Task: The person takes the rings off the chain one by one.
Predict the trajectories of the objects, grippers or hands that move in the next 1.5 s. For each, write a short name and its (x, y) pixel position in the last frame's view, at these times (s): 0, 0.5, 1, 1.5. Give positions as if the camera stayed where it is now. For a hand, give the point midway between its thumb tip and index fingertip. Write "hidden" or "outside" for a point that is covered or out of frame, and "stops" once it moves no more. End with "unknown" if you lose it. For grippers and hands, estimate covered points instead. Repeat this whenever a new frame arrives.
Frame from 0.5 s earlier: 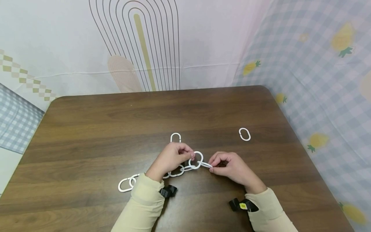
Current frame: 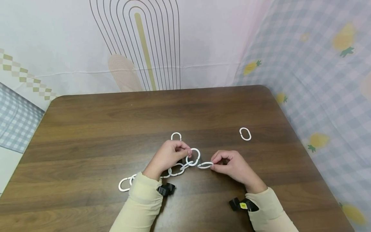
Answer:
white plastic oval ring: (205, 165) (205, 157) (201, 152) (196, 149)
right hand: (212, 167) (211, 156) (205, 149) (199, 144)

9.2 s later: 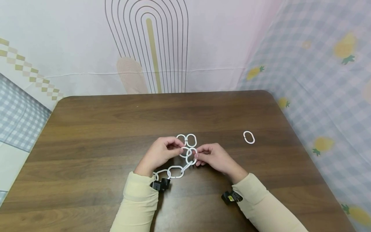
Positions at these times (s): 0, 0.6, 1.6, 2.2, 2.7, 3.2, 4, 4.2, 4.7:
white plastic oval ring: (185, 152) (185, 152) (185, 152) (185, 152) (179, 148) (174, 144) (171, 143) stops
left hand: (185, 150) (185, 150) (184, 150) (184, 150) (178, 146) (171, 141) (168, 141) stops

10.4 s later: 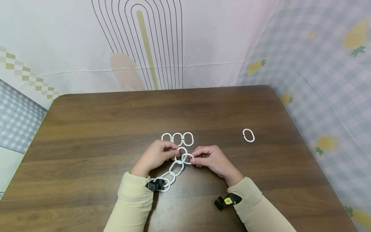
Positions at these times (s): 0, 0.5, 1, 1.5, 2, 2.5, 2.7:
left hand: (181, 153) (180, 152) (180, 153) (179, 152) (178, 152) (172, 149) (172, 149)

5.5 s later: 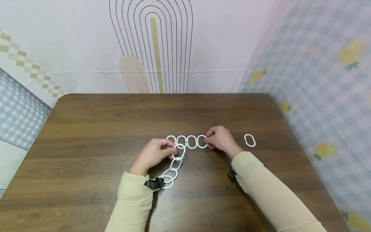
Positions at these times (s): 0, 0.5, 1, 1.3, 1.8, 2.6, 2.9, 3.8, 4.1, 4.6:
chain of white plastic rings: (173, 169) (173, 170) (173, 170) (174, 169) (174, 168) (175, 166) (176, 165) (180, 166) (181, 167) (183, 166)
right hand: (206, 140) (206, 141) (205, 141) (206, 141) (203, 147) (189, 162) (184, 163) (188, 161) (189, 159) (191, 157)

